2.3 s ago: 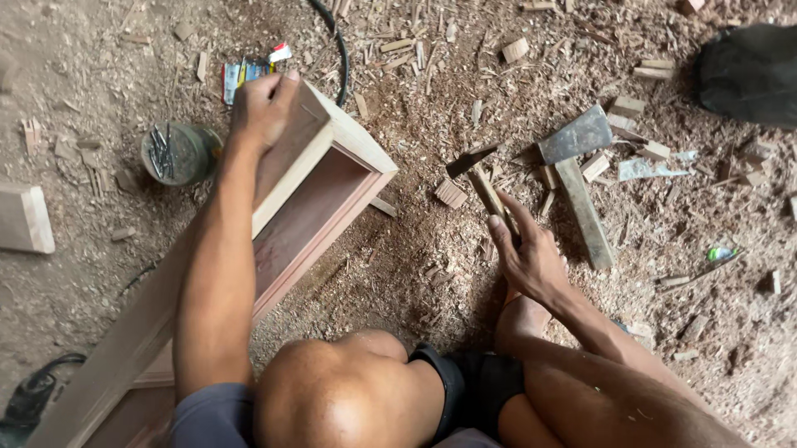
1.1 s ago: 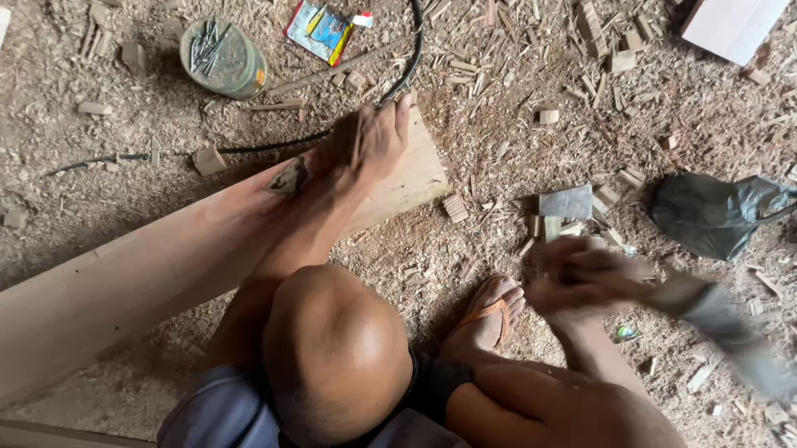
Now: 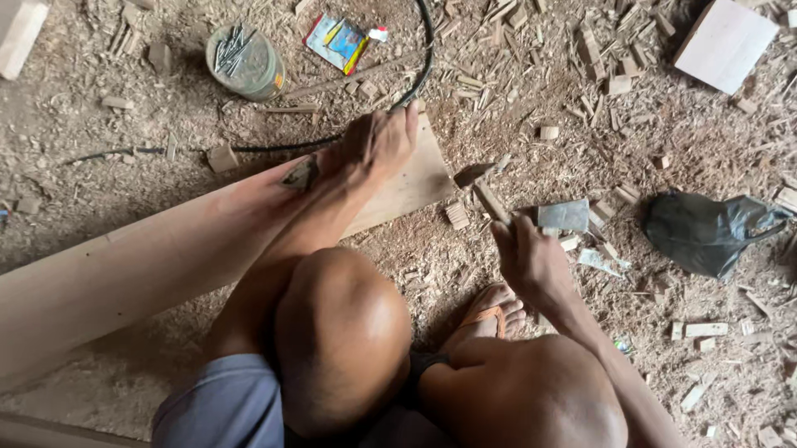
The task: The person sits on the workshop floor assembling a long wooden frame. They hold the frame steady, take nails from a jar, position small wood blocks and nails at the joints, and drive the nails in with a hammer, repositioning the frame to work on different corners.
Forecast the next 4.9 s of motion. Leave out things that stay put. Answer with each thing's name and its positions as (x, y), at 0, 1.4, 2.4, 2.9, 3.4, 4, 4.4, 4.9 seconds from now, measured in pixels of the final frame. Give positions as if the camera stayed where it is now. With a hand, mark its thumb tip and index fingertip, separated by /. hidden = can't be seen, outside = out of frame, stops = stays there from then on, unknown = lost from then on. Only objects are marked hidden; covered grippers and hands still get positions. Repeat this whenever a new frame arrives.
long wooden frame: (162, 261) (181, 254) hidden hidden (206, 210) (222, 237) (217, 238) (205, 244)
wooden-handled hammer: (491, 199) (501, 208) (516, 237) (512, 246) (529, 230) (690, 292) (474, 225) (497, 180)
left hand: (422, 102)/(411, 112) (414, 106)/(413, 74) unknown
right hand: (506, 231)/(508, 234) (499, 247)/(510, 232) (498, 271)/(497, 289) (494, 280)/(491, 293) (513, 268)/(508, 274) (503, 255)/(506, 264) (494, 246)/(498, 244) (501, 209)/(505, 214)

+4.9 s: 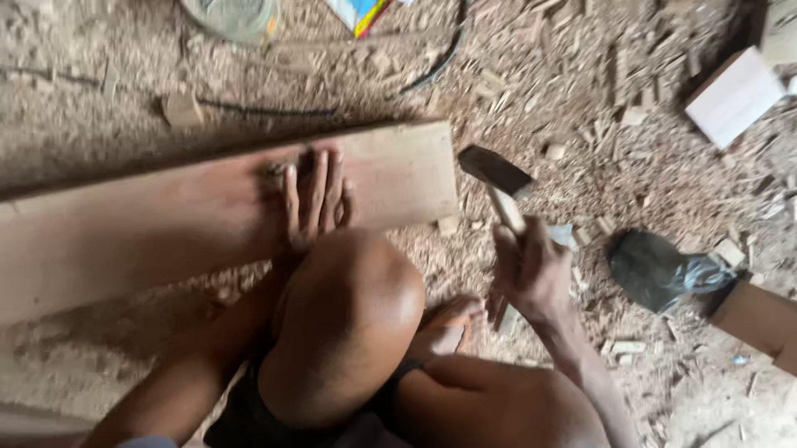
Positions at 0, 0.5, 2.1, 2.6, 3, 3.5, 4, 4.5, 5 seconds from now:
long wooden frame: (162, 230) (134, 228) hidden hidden hidden (142, 220) (131, 225) (138, 172) (103, 166)
wooden-handled hammer: (504, 202) (526, 264) (462, 263) (459, 262) (458, 261) (490, 255) (489, 189) (487, 195) (481, 233)
right hand: (502, 234)/(503, 237) (497, 259)/(501, 254) (448, 291)/(451, 302) (445, 292)/(449, 308) (446, 292)/(450, 307) (477, 286)/(476, 296) (480, 223)/(485, 235) (478, 223)/(473, 239) (469, 260)/(464, 274)

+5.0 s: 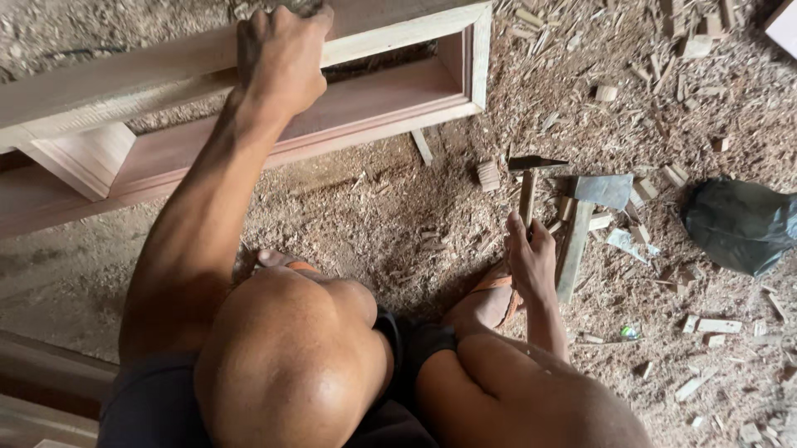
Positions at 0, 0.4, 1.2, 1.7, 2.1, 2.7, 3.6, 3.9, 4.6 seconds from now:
long wooden frame: (168, 137) (139, 138) (135, 134) (135, 134) (122, 140) (85, 141) (94, 144) (130, 168) hidden
wooden-handled hammer: (528, 193) (537, 205) (449, 158) (473, 145) (471, 155) (490, 197) (466, 212) stops
left hand: (299, 61)/(322, 19) (323, 95)/(322, 58) (379, 156)/(367, 133) (382, 157)/(371, 133) (391, 148)/(395, 130) (361, 124)/(362, 118) (82, 175)/(102, 176) (130, 202)/(138, 202) unknown
right hand: (515, 218)/(512, 237) (529, 230)/(522, 242) (476, 192)/(453, 210) (481, 181)/(461, 198) (473, 176)/(467, 201) (474, 223)/(494, 227) (275, 84)/(259, 54) (344, 90)/(316, 63) (340, 48)/(379, 48)

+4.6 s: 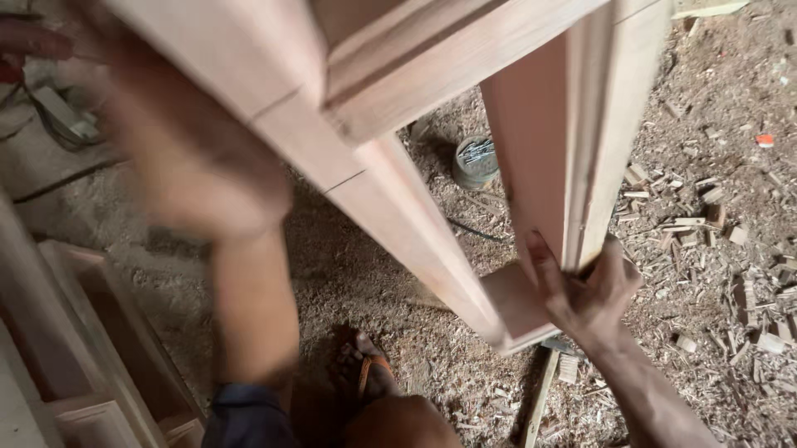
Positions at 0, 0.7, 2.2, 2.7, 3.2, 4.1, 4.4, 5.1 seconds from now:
long wooden frame: (423, 112) (461, 240) (427, 260) (368, 272) (366, 270) (380, 267) (412, 266) (379, 268)
left hand: (235, 52)/(246, 23) (492, 232)/(444, 203) (445, 324)/(450, 287) (428, 329)/(444, 310) (426, 332)/(440, 308) (452, 333)/(461, 312) (450, 334)/(460, 309) (451, 195)/(446, 192)

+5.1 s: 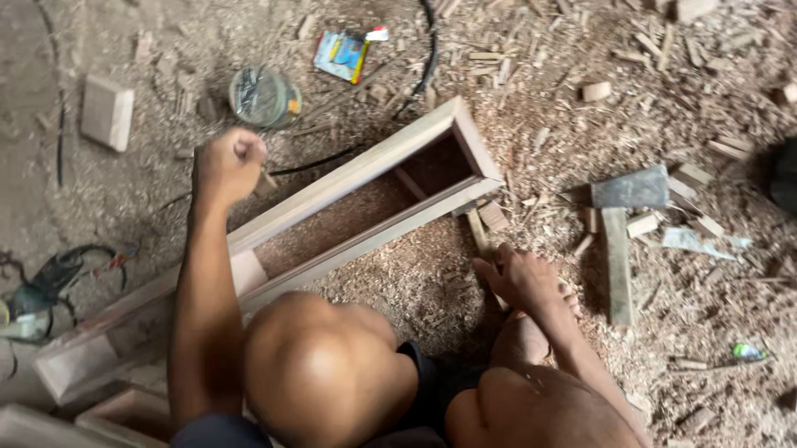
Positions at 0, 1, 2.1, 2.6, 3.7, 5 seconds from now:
long wooden frame: (261, 261) (261, 261) (356, 236) (356, 238) (370, 238) (367, 240)
wooden-handled hammer: (479, 236) (525, 252) (592, 208) (566, 174) (548, 156) (572, 166)
short pinkish wooden end board: (476, 143) (476, 143) (490, 156) (487, 145) (478, 164) (481, 165)
steel nail: hidden (339, 98) (493, 178) (497, 178) (489, 189) hidden
left hand: (260, 144)/(258, 144) (345, 109)/(348, 95) (500, 174)/(488, 174) (493, 183)/(488, 181) (461, 154)/(466, 158) (463, 158)/(466, 166)
right hand: (486, 263)/(510, 262) (518, 280)/(528, 279) (576, 245)/(573, 233) (579, 215)/(575, 185) (495, 197)/(510, 193) (494, 195)/(518, 197)

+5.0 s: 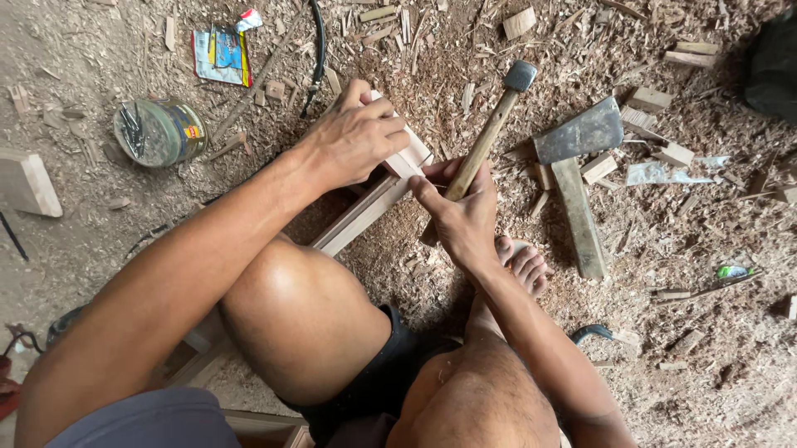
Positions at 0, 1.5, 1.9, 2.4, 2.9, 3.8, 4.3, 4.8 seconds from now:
long wooden frame: (330, 230) (323, 229) (322, 233) (326, 235) (252, 262) stops
wooden-handled hammer: (489, 134) (492, 160) (486, 169) (456, 186) (487, 190) (520, 226) (488, 202) (483, 204)
short pinkish wooden end board: (403, 142) (403, 141) (403, 143) (401, 149) (380, 138) stops
left hand: (383, 138)/(389, 145) (378, 142)/(384, 154) (374, 153)/(385, 159) (379, 145)/(383, 156) (279, 127)/(280, 100) (131, 99)/(117, 94) (156, 102)/(154, 98) (182, 80)/(181, 72)
right hand: (416, 182)/(446, 177) (518, 180)/(529, 140) (500, 207)/(494, 179) (486, 212)/(489, 176) (482, 230)/(495, 192) (507, 273)/(520, 244) (478, 250)/(504, 216) (477, 243)/(496, 210)

